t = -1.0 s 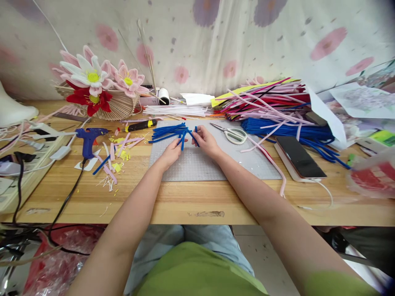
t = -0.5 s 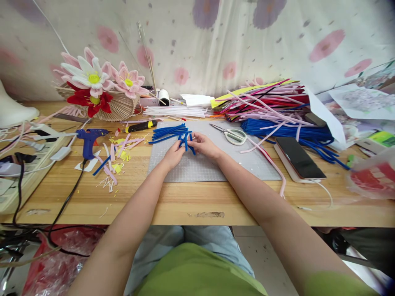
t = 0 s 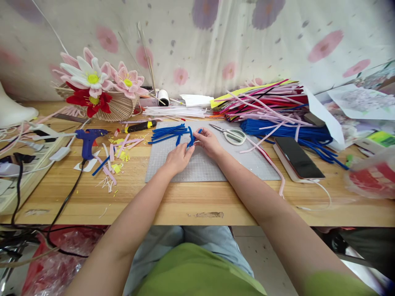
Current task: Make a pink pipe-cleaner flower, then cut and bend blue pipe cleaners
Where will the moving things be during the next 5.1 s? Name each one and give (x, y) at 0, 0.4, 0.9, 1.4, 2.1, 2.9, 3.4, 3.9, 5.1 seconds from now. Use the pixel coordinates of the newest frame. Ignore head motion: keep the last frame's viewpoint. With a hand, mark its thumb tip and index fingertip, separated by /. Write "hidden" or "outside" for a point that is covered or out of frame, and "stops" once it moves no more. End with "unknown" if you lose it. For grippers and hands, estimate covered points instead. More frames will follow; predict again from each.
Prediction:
twisted blue pipe-cleaner bundle: (192, 139) (188, 142) stops
left hand: (192, 147)/(191, 147) (193, 146)/(186, 137) (184, 145)/(183, 145) (186, 148)/(186, 145) (181, 147)/(185, 143) (191, 149)/(191, 146) (189, 152)/(187, 148) (188, 150)/(186, 146) (184, 145)/(184, 141)

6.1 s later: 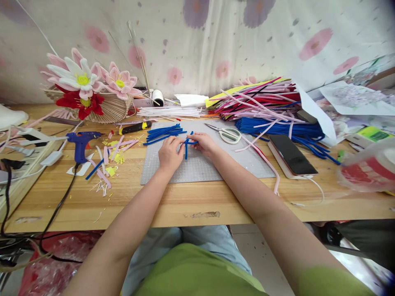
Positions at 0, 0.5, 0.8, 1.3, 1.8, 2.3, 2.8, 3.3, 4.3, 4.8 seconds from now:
left hand: (183, 145)/(185, 143) (183, 147)/(180, 147) (184, 145)/(181, 145) (187, 145)/(183, 144) (184, 140)/(186, 145) (187, 141)/(187, 148) (184, 144)/(184, 147) (185, 144)/(185, 148) (190, 140)/(191, 143) (188, 144)/(189, 146)
right hand: (186, 136)/(190, 138) (186, 141)/(182, 136) (188, 140)/(183, 133) (187, 140)/(185, 138) (186, 135)/(186, 133) (193, 130)/(197, 128) (196, 126)/(192, 124) (186, 133)/(185, 135) (188, 133)/(186, 134) (187, 132)/(188, 136)

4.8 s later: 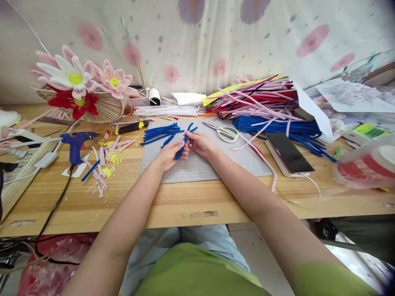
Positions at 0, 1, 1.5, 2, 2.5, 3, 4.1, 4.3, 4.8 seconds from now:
twisted blue pipe-cleaner bundle: (186, 140) (186, 139) (186, 138) (182, 146) (142, 132) (154, 136) (175, 141) (174, 141) (180, 143)
short blue pipe cleaner: (167, 141) (167, 141) (167, 141) (167, 141) (167, 141) (167, 135) (181, 145) (181, 145) (192, 133)
left hand: (186, 143)/(186, 146) (186, 141)/(188, 143) (185, 142)/(186, 143) (183, 150)/(180, 151) (142, 132)/(143, 134) (155, 137)/(155, 137) (174, 146)/(174, 145) (173, 145)/(174, 144) (179, 148)/(180, 143)
right hand: (184, 132)/(185, 135) (184, 130)/(186, 133) (187, 127)/(189, 131) (190, 122)/(192, 126) (179, 141)/(177, 140) (175, 137)/(174, 138) (182, 144)/(181, 136) (184, 139)/(185, 134) (200, 129)/(203, 129)

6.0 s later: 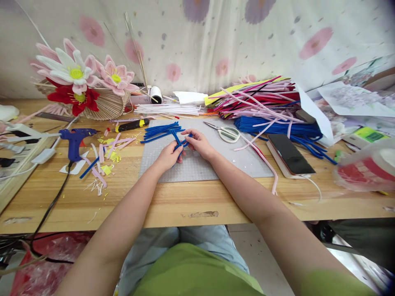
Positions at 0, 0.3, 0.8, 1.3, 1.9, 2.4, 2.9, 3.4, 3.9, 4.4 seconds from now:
twisted blue pipe-cleaner bundle: (178, 142) (182, 142) (187, 141) (182, 149) (180, 147) (178, 145) (182, 144) (177, 144) stops
left hand: (184, 147)/(185, 145) (184, 147)/(185, 154) (186, 149)/(189, 152) (184, 143)/(181, 146) (183, 145)/(179, 143) (181, 149)/(178, 143) (180, 145)/(179, 142) (173, 135)/(172, 140) (177, 136)/(174, 140) (179, 139)/(176, 141)
right hand: (184, 138)/(182, 135) (182, 137)/(183, 141) (195, 128)/(196, 133) (177, 138)/(179, 138) (180, 148)/(180, 140) (183, 144)/(182, 139) (184, 144)/(182, 142) (179, 147)/(179, 144) (179, 148)/(180, 142) (180, 142)/(184, 139)

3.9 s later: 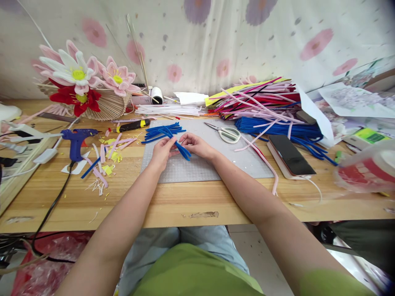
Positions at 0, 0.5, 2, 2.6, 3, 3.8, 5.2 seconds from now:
twisted blue pipe-cleaner bundle: (178, 145) (177, 144) (187, 141) (187, 141) (187, 141) (190, 140) (191, 139)
left hand: (178, 136)/(175, 141) (180, 139)/(177, 142) (181, 145)/(185, 151) (186, 143)/(186, 151) stops
right hand: (180, 148)/(180, 143) (181, 142)/(185, 140) (184, 134)/(190, 141) (185, 133)/(190, 139) (184, 132)/(190, 140) (190, 134)/(197, 138) (191, 132)/(196, 137)

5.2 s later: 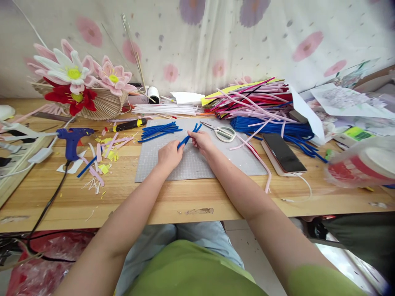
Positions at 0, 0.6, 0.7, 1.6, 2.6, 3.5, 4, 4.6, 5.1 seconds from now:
twisted blue pipe-cleaner bundle: (187, 138) (187, 139) (187, 138) (181, 141) (177, 139) (178, 140) (179, 138) (175, 140) (178, 141)
left hand: (184, 145)/(181, 148) (184, 148)/(182, 148) (188, 146)/(182, 141) (184, 143)/(188, 144) (176, 141)/(175, 142) (178, 146)/(175, 143) (179, 139)/(181, 142) stops
right hand: (187, 131)/(192, 136) (187, 132)/(192, 137) (184, 134)/(191, 139) (182, 136)/(184, 138) (178, 138)/(181, 137) (177, 140)/(178, 139) (178, 135)/(183, 138) (185, 130)/(188, 122) (177, 138)/(182, 140)

